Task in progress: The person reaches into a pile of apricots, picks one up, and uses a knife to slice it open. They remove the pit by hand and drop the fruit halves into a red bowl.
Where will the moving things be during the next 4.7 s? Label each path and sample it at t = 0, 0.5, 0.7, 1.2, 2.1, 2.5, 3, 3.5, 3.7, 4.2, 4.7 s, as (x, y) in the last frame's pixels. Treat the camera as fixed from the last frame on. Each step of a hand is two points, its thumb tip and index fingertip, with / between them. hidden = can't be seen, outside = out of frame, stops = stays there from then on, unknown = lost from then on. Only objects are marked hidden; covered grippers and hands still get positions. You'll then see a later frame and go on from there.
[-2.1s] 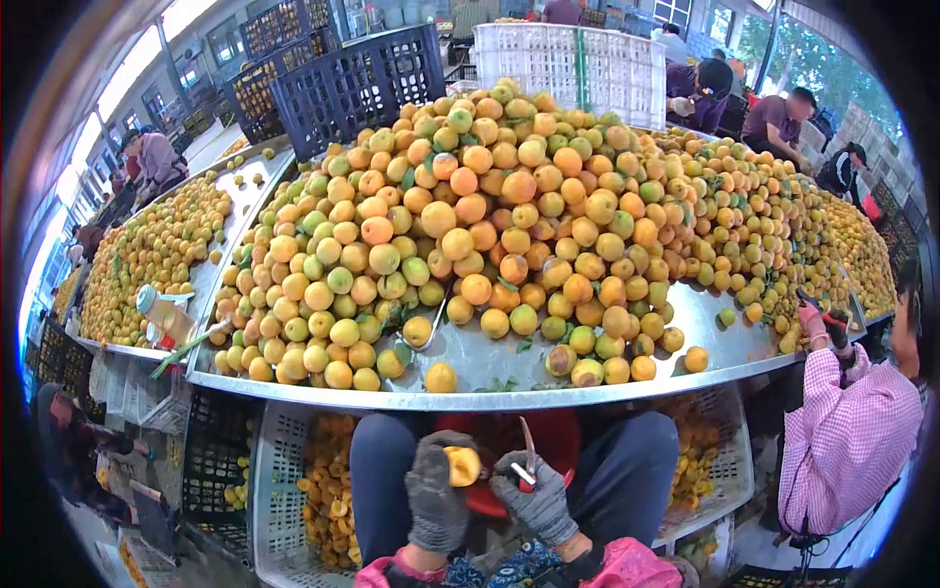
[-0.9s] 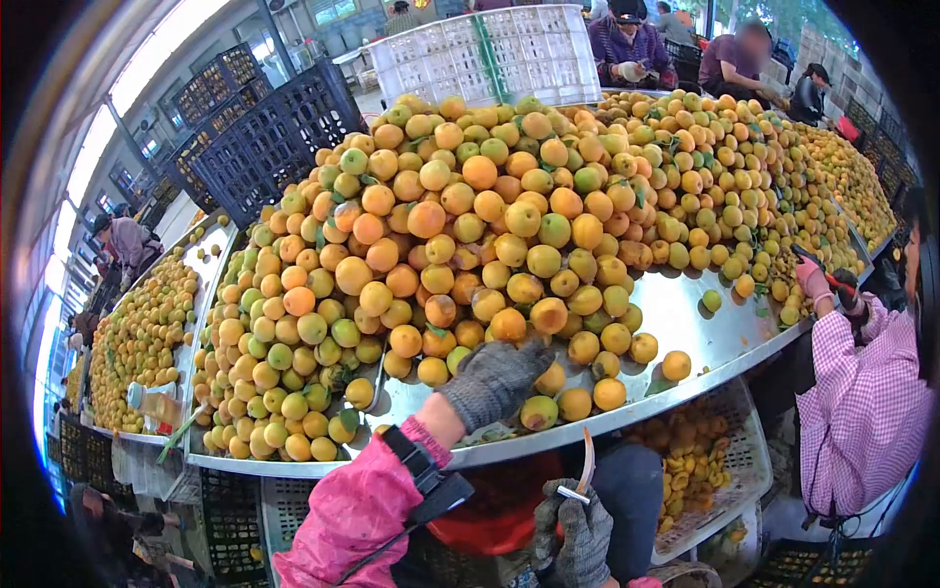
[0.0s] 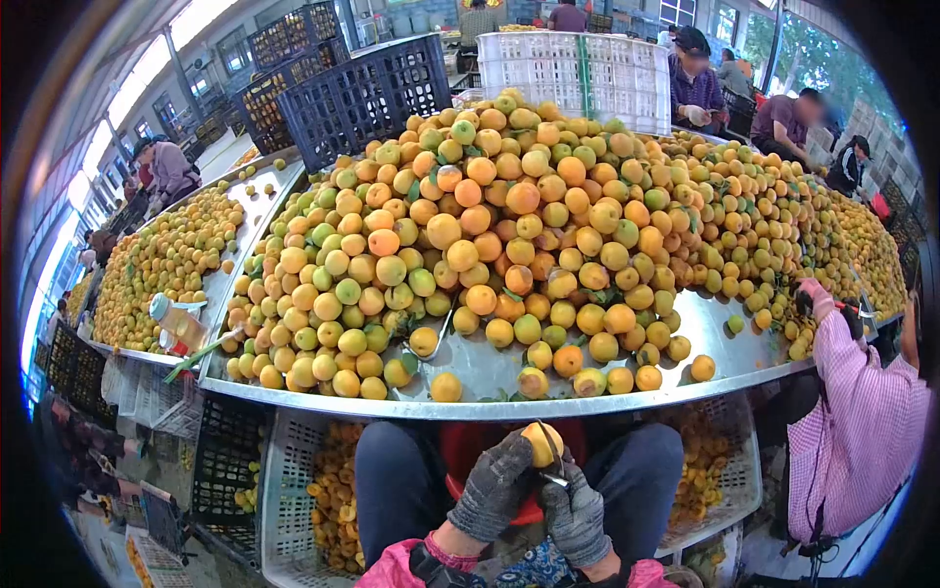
curved knife with red handle: (558, 467) (558, 478) (559, 486) (546, 483) (523, 477) (538, 513) (519, 513) (552, 477) (560, 471) (538, 460) (493, 455)
yellow-orange apricot: (542, 444) (546, 464) (542, 477) (538, 497) (523, 482) (519, 509) (512, 506) (511, 493) (505, 494) (470, 516) (465, 531)
left hand: (528, 445)/(548, 435) (538, 464)/(546, 454) (555, 489)/(537, 455) (514, 514)/(533, 476) (540, 496)/(525, 469) (508, 487)/(527, 508) (508, 508)/(509, 487) (511, 497)/(506, 485) (465, 478)/(498, 485) (453, 489)/(486, 503) (454, 499)/(487, 518)
right hand: (548, 484)/(555, 464) (545, 495)/(548, 481) (547, 510)/(551, 490) (538, 520)/(546, 486) (530, 517)/(539, 468) (516, 531)/(522, 488) (494, 523)/(509, 490) (525, 481)/(517, 476) (556, 472)/(518, 478) (528, 464)/(489, 471) (450, 461)/(450, 462)

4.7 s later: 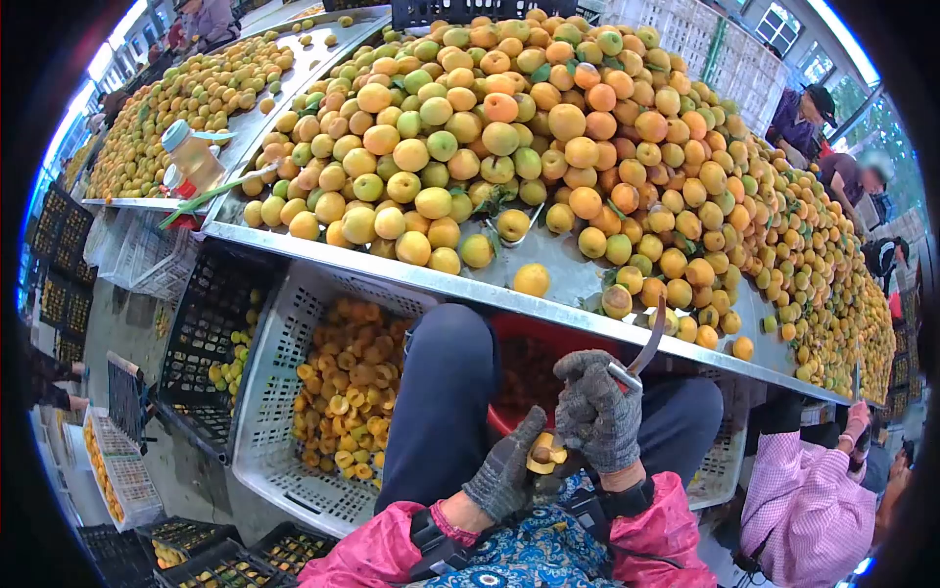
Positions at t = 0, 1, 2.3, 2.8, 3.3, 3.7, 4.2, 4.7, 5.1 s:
curved knife with red handle: (634, 367) (647, 368) (607, 388) (624, 388) (625, 388) (632, 387) (650, 384) (646, 383) (640, 382)
yellow-orange apricot: (545, 453) (568, 442) (573, 405) (550, 409) hidden hidden hidden hidden hidden
left hand: (538, 412)/(573, 440) (584, 456)/(554, 404) (570, 378)/(584, 384) (542, 366)/(596, 389) (357, 365)/(344, 363) (440, 296)/(445, 266) (533, 253)/(536, 210) (530, 234)/(531, 217) (524, 246)/(522, 235)
right hand: (589, 366)/(567, 367) (617, 362)/(607, 377) (570, 410)/(574, 396) (603, 406)/(604, 391) (600, 403)/(603, 393) (610, 400)/(607, 391) (626, 396)/(623, 387) (618, 396)/(612, 388) (610, 401)/(606, 393)

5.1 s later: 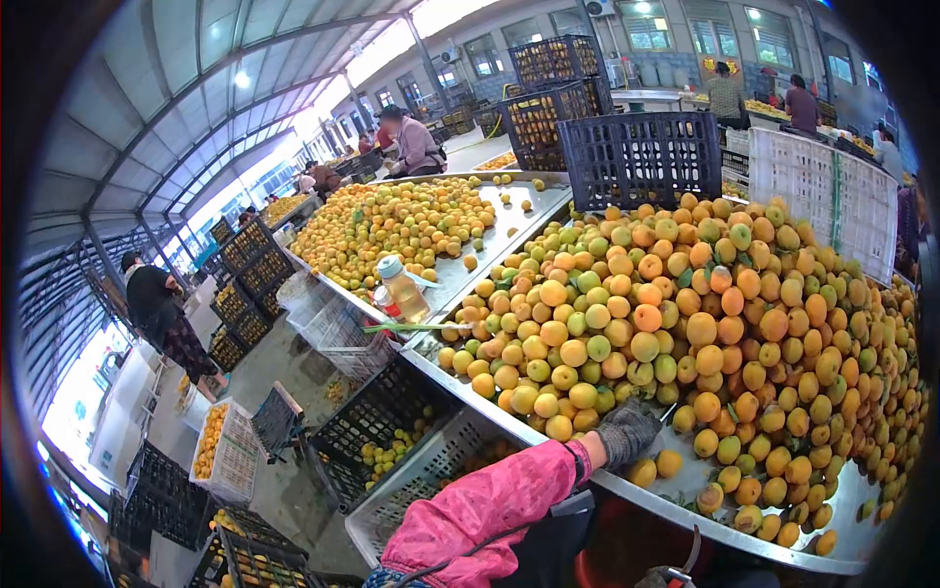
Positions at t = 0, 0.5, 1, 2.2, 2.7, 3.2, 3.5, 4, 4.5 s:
curved knife with red handle: (687, 567) (687, 540) (684, 535) (708, 545) (714, 543) (721, 540) (694, 561) (688, 571) (705, 562)
right hand: (656, 576)/(656, 570) (645, 566)/(645, 563) (639, 563)/(640, 559) (669, 561)/(665, 558) unknown

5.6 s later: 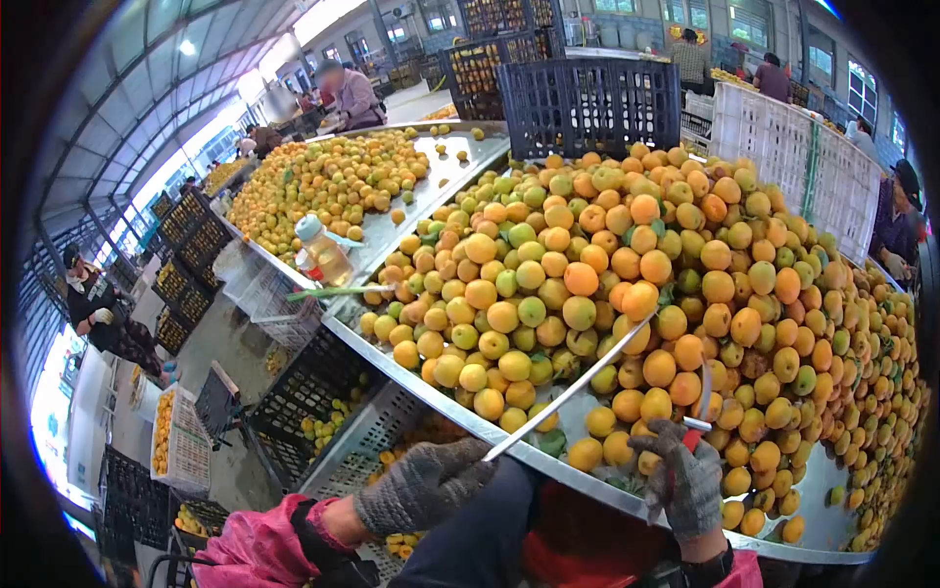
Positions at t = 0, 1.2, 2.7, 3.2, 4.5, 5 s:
curved knife with red handle: (699, 416) (614, 364) (499, 417) (453, 414) (608, 472) (736, 524)
long hooked metal rod: (570, 390) (494, 432) (490, 420) (520, 351) (192, 307) hidden
left hand: (490, 473)/(498, 459) (332, 539)/(341, 528) (327, 512)/(326, 493) (359, 496)/(364, 494) (221, 427)/(226, 432) (353, 400)/(358, 395)
right hand: (661, 449)/(655, 435) (581, 375)/(571, 375) (460, 425)/(448, 434) (411, 430)/(415, 431) (583, 472)/(580, 494) (728, 536)/(700, 532)

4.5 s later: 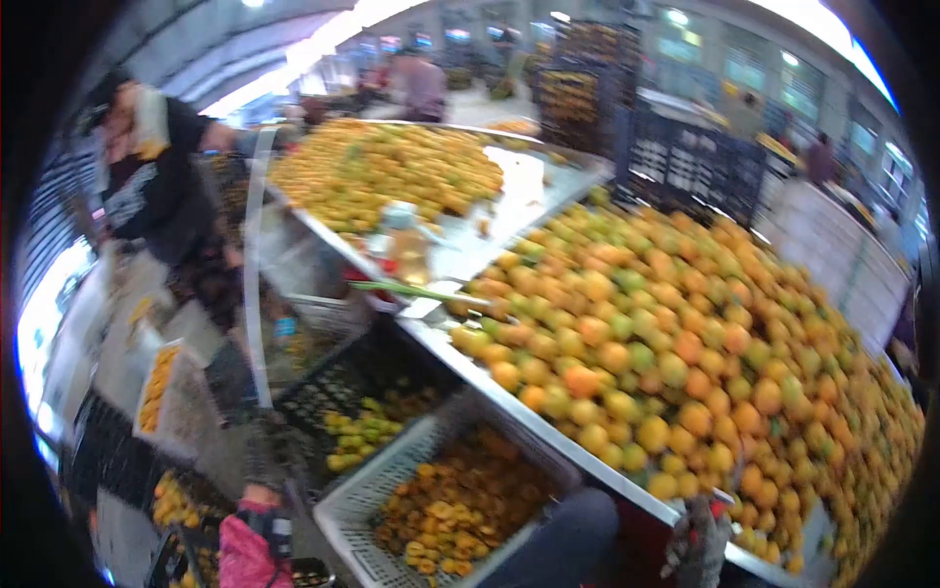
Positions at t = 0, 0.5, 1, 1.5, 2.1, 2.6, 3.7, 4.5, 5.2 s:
curved knife with red handle: (720, 500) (781, 543) (787, 560) (791, 566) (722, 586) outside outside outside outside
yellow apricot: hidden hidden hidden hidden (730, 571) outside outside outside outside
left hand: (264, 421)/(272, 428) (449, 418)/(455, 413) (743, 476)/(753, 457) (810, 487)/(819, 459) (734, 578)/(732, 557) outside/(726, 587) outside outside outside/(651, 586)
right hand: (702, 500)/(693, 519) (778, 550)/(755, 551) (788, 568)/(768, 562) (792, 572)/(776, 566) outside outside outside outside/(676, 580) outside/(660, 578)

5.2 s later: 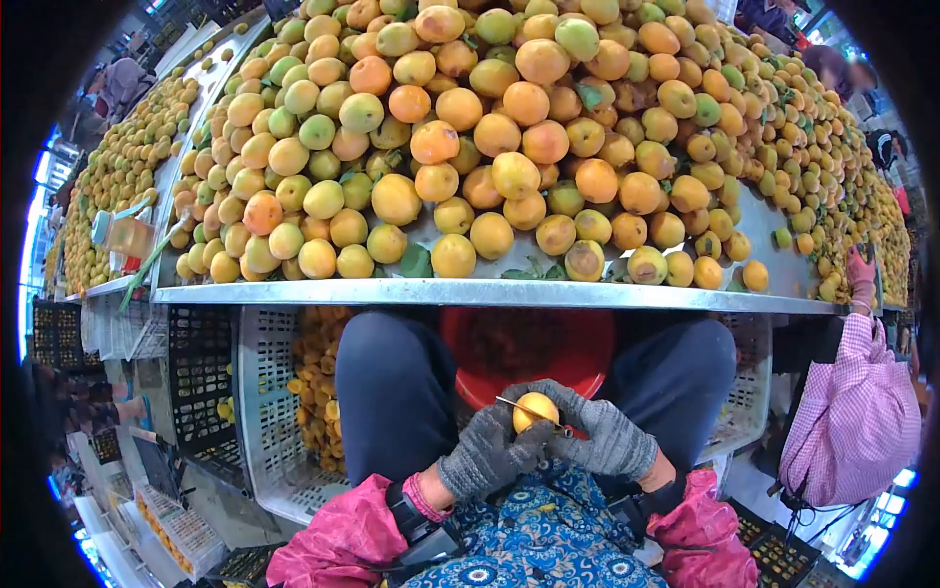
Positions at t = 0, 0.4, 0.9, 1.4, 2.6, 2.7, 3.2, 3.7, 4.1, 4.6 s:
curved knife with red handle: (546, 420) (599, 394) (554, 468) (574, 436) (650, 347) (644, 347) (639, 335) (633, 285) (642, 272) (621, 298)
yellow apricot: (535, 415) (529, 424) (519, 439) (536, 461) (569, 467) (573, 463) (561, 466) (553, 418) (555, 408) (511, 394)
left hand: (544, 430)/(539, 396) (541, 428)/(547, 394) (485, 400)/(529, 378) (522, 425)/(564, 420) (597, 478)/(592, 450) (602, 474)/(594, 442) (559, 442)/(578, 445) (557, 385)/(568, 391) (558, 375)/(568, 369) (531, 375)/(524, 353)
right hand: (549, 444)/(539, 384) (580, 427)/(571, 388) (531, 480)/(540, 425) (556, 445)/(550, 418) (629, 348)/(606, 357) (613, 355)/(597, 364) (610, 345)/(593, 364) (611, 288)/(593, 313) (626, 270)/(607, 294) (580, 306)/(568, 322)

